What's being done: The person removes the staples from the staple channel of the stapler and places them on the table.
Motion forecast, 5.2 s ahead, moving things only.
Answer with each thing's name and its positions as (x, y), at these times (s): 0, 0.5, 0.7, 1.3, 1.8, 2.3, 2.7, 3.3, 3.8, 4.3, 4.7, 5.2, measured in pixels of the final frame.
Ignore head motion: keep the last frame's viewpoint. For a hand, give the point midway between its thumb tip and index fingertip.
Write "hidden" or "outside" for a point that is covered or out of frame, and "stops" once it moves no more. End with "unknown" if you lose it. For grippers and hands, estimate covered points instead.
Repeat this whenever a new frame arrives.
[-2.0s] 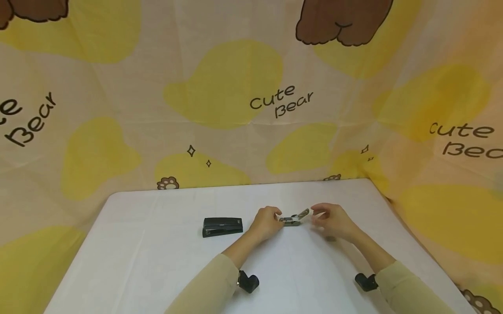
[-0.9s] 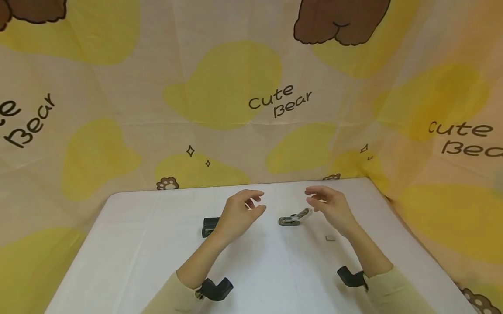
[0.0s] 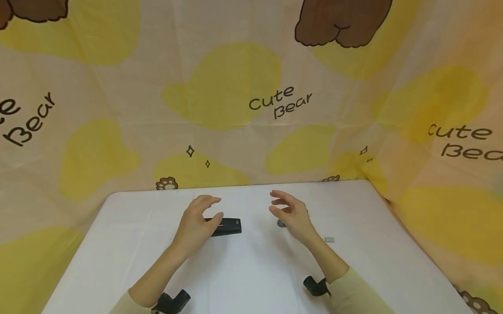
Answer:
black stapler: (225, 227) (225, 227) (225, 227) (225, 227) (222, 227) (222, 227) (224, 230) (225, 237) (229, 243) (230, 249) (232, 255) (238, 260)
left hand: (218, 209) (202, 212) (202, 214) (204, 223) (205, 226) (203, 226) (205, 229) (208, 235) (213, 242) (215, 249) (219, 255) (225, 258)
right hand: (267, 200) (249, 207) (244, 211) (235, 219) (234, 223) (234, 227) (236, 229) (239, 236) (244, 244) (247, 250) (251, 256) (257, 260)

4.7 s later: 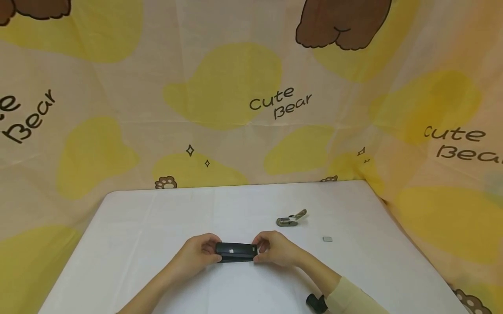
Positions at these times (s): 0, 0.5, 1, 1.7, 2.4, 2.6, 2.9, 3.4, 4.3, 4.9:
black stapler: (236, 252) (242, 256) (251, 256) (253, 256) (251, 256) stops
left hand: (218, 254) (225, 257) (234, 259) (235, 258) (229, 256) (229, 257) (228, 258) (229, 261) stops
right hand: (250, 255) (257, 259) (265, 259) (267, 259) (253, 253) (247, 255) (240, 256) stops

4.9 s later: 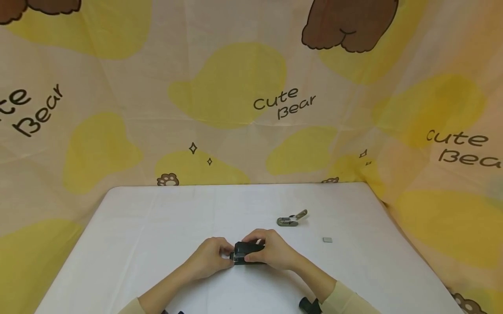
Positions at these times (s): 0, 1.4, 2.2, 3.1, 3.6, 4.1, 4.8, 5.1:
right hand: (240, 252) (244, 249) (249, 246) (257, 245) (261, 245) (266, 245) (272, 243) (275, 244)

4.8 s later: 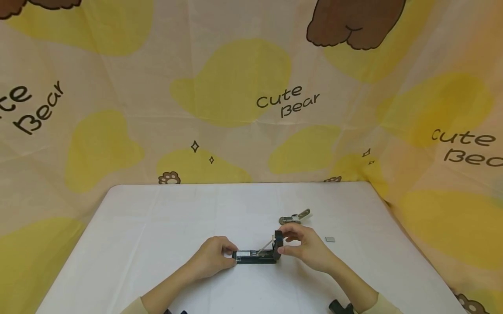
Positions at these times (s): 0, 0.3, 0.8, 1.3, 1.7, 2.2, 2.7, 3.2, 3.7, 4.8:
black stapler: (259, 256) (260, 255) (264, 255) (267, 255) (269, 255) (272, 254) stops
right hand: (275, 242) (278, 243) (286, 244) (291, 245) (295, 246) (298, 247) (300, 250) (301, 253) (302, 255) (304, 236)

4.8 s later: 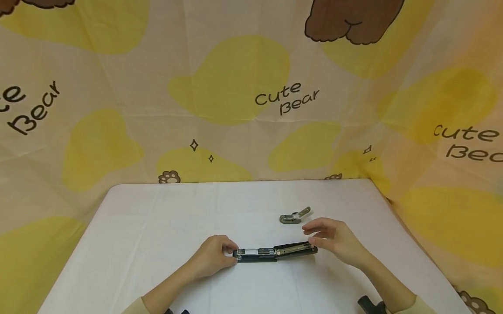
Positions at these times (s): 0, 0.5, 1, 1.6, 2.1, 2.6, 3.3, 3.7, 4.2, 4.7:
black stapler: (274, 254) (274, 254) (268, 254) (261, 254) (258, 255) (257, 255) (273, 250) (277, 249) (280, 249) (283, 249)
right hand: (304, 235) (293, 237) (278, 244) (264, 253) (257, 257) (254, 258) (249, 258) (247, 257) (245, 256) (243, 255)

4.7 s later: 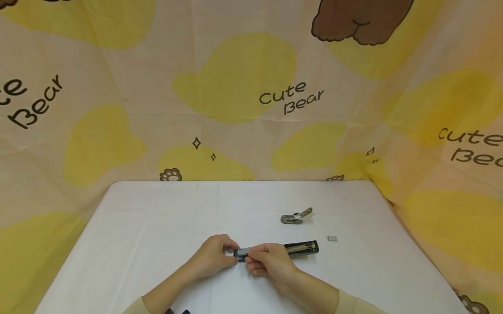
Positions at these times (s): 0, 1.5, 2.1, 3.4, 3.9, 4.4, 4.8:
black stapler: (284, 249) (258, 255) (266, 255) (275, 253) stops
long strip of staples: (244, 251) (254, 246) (271, 236) (324, 231) (334, 236) (337, 241) (333, 248)
right hand: (244, 255) (255, 249) (273, 240) (328, 234) (338, 238) (339, 245) (335, 252)

